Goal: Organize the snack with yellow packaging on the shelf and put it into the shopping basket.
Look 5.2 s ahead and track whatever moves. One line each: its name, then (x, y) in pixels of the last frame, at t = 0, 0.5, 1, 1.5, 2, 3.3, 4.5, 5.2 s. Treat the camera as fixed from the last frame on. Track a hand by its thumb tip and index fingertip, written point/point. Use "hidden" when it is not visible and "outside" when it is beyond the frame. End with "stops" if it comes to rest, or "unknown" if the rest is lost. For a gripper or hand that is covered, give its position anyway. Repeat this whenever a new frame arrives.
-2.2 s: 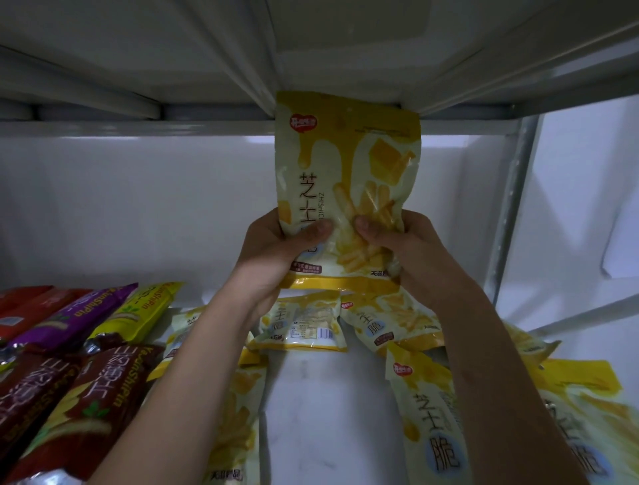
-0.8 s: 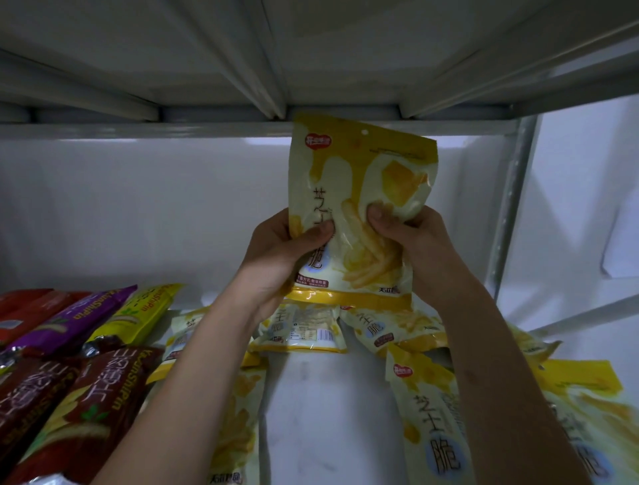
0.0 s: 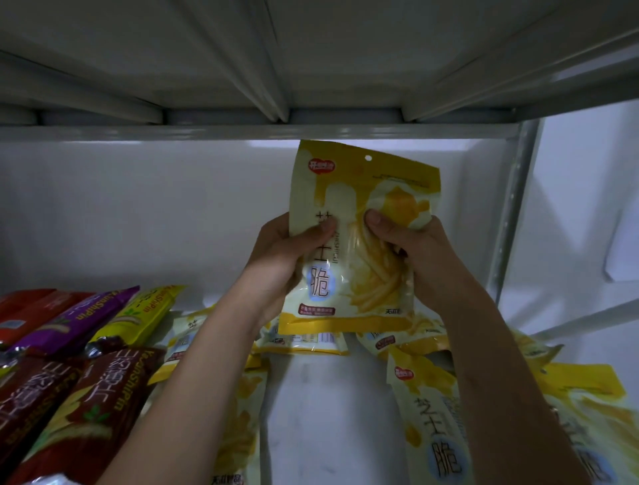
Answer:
yellow cheese crisp snack bag: (357, 240) (346, 262) (331, 300) (329, 400) (344, 409) stops
yellow cheese crisp snack bag: (444, 427) (444, 427) (444, 427) (444, 427) (444, 427) (392, 403) (414, 234) (405, 238)
left hand: (333, 229)/(338, 221) (320, 215)/(326, 219) (310, 248)/(315, 250) (311, 329)/(264, 305) (407, 366)/(402, 363) (392, 351)/(360, 322) (415, 248)/(403, 238) (405, 245)/(391, 239)
right hand: (375, 215)/(365, 208) (376, 210)/(366, 203) (367, 230)/(360, 232) (342, 343)/(357, 319) (436, 319)/(436, 315) (449, 334)/(454, 324) (442, 216)/(422, 219) (427, 252)/(411, 238)

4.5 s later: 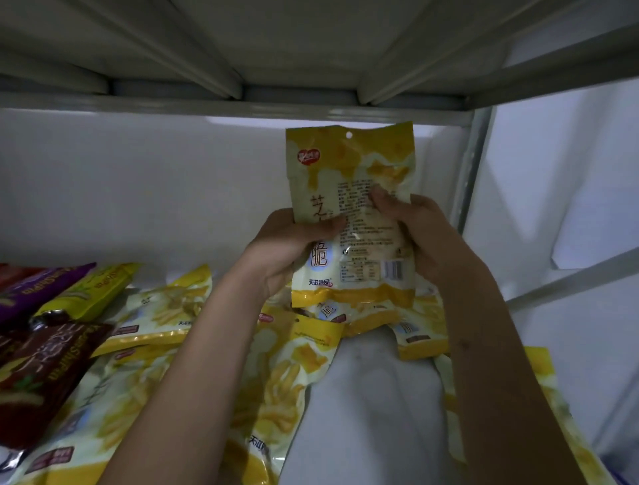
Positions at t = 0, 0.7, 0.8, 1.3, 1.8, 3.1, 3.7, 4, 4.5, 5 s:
yellow cheese crisp snack bag: (351, 217) (345, 221) (346, 221) (349, 223) (339, 214) (339, 214) (343, 206) (341, 211) (336, 216) (345, 215)
left hand: (346, 230)/(342, 221) (337, 228)/(331, 222) (336, 228)/(333, 220) (334, 224)/(336, 222) (332, 235)/(333, 231) (342, 249)/(339, 228) (340, 249)/(337, 232) (334, 241)/(341, 229) (332, 239)/(335, 238) (338, 240)/(332, 224)
right hand: (371, 200)/(360, 203) (357, 235)/(350, 221) (358, 236)/(353, 223) (362, 232)/(357, 221) (355, 244)/(349, 233) (360, 241)/(354, 233) (360, 244)/(356, 238) (355, 244)/(353, 234) (358, 241)/(351, 228) (365, 224)/(357, 226)

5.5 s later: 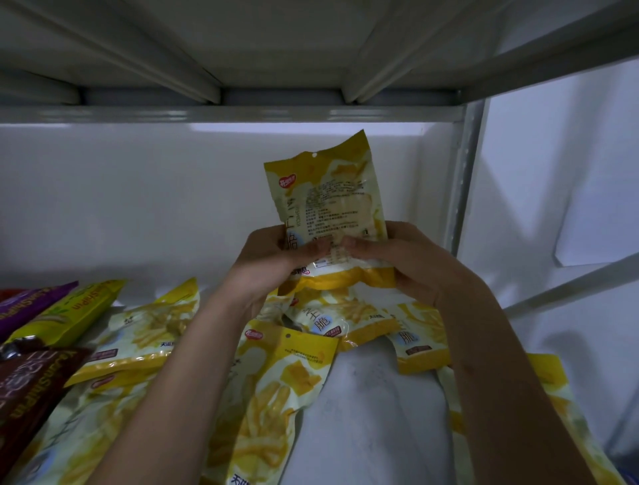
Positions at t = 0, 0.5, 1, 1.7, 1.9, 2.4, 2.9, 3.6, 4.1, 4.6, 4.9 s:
yellow cheese crisp snack bag: (329, 215) (328, 217) (338, 221) (340, 222) (345, 226) (345, 221) (349, 234) (343, 270) (350, 383) (360, 406) (360, 406)
left hand: (328, 242)/(322, 237) (332, 241)/(326, 237) (337, 247)/(330, 237) (327, 239)/(326, 229) (332, 239)/(332, 233) (327, 234)/(332, 229) (324, 224)/(333, 225) (315, 224)/(321, 222) (331, 319)/(313, 310) (323, 309)/(311, 302) (328, 314)/(301, 305)
right hand: (347, 244)/(336, 236) (352, 242)/(339, 236) (353, 235)/(340, 225) (352, 223)/(341, 212) (357, 223)/(347, 213) (359, 216)/(350, 205) (359, 214)/(352, 206) (375, 196)/(362, 194) (364, 293)/(370, 293) (344, 297)/(366, 289) (346, 303)/(370, 308)

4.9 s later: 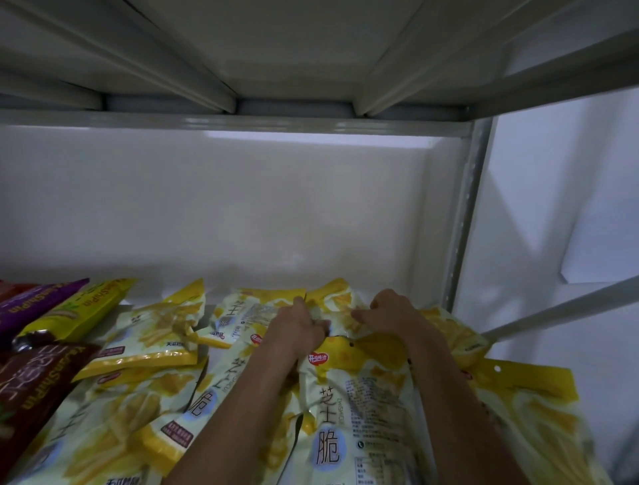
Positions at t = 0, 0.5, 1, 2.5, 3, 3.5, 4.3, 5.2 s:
yellow cheese crisp snack bag: (337, 312) (350, 281) (342, 221) (356, 226) (346, 230) (348, 226) (343, 222) (344, 218)
left hand: (332, 322)/(305, 311) (342, 306)/(311, 283) (322, 253)/(323, 247) (335, 257)/(328, 249) (330, 259)/(330, 253) (337, 260)/(335, 246) (340, 260)/(332, 238) (329, 251)/(333, 243)
right hand: (349, 312)/(373, 317) (360, 301)/(380, 304) (357, 256)/(356, 250) (349, 251)/(350, 239) (349, 246)/(347, 244) (344, 253)/(347, 247) (345, 255)/(350, 246) (345, 251)/(346, 240)

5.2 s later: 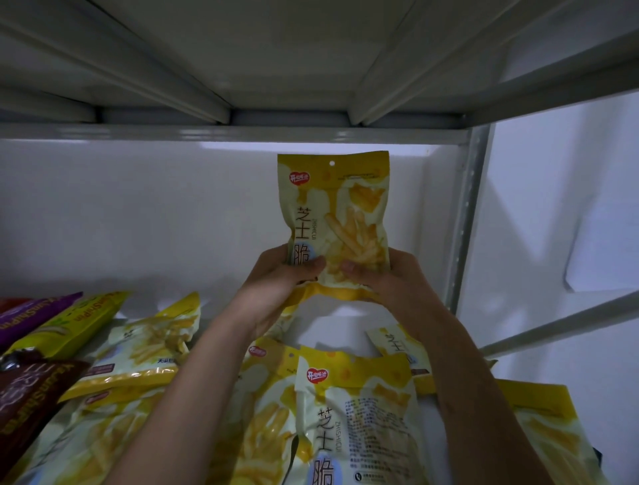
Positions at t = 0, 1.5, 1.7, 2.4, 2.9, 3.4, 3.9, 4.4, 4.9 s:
yellow cheese crisp snack bag: (334, 229) (339, 239) (344, 238) (338, 240) (343, 248) (335, 254) (335, 254) (341, 246) (335, 248)
left hand: (324, 262)/(328, 254) (324, 256)/(327, 255) (329, 252)/(333, 251) (322, 248)/(324, 247) (332, 258)/(332, 249) (329, 261)/(325, 246) (321, 238)/(322, 237) (327, 260)/(325, 253) (328, 268)/(328, 261)
right hand: (340, 262)/(341, 251) (358, 243)/(347, 245) (359, 243)/(353, 246) (361, 244)/(353, 244) (356, 251)/(352, 238) (347, 267)/(343, 252) (346, 257)/(343, 250) (340, 264)/(344, 252) (346, 264)/(343, 264)

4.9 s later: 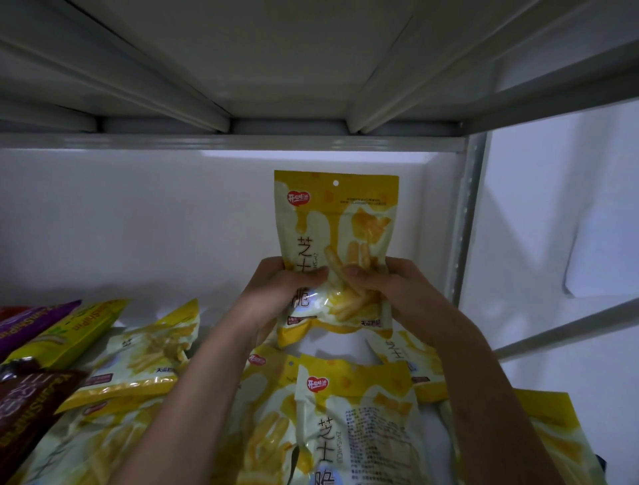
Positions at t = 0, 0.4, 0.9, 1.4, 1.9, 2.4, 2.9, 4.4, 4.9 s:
yellow cheese crisp snack bag: (334, 256) (339, 248) (343, 236) (352, 238) (339, 240) (340, 244) (339, 246) (348, 250) (342, 252)
left hand: (328, 276)/(328, 269) (336, 283)/(333, 269) (337, 282)/(330, 262) (328, 271)/(297, 233) (354, 273)/(333, 261) (317, 260)/(328, 257) (317, 260)/(325, 259) (329, 277)/(332, 270) (328, 267)/(333, 265)
right hand: (345, 271)/(343, 272) (347, 277)/(346, 267) (350, 275)/(348, 269) (354, 262)/(354, 262) (358, 279)/(351, 266) (358, 267)/(356, 259) (351, 262)/(342, 249) (363, 251)/(355, 255) (357, 278)/(349, 262)

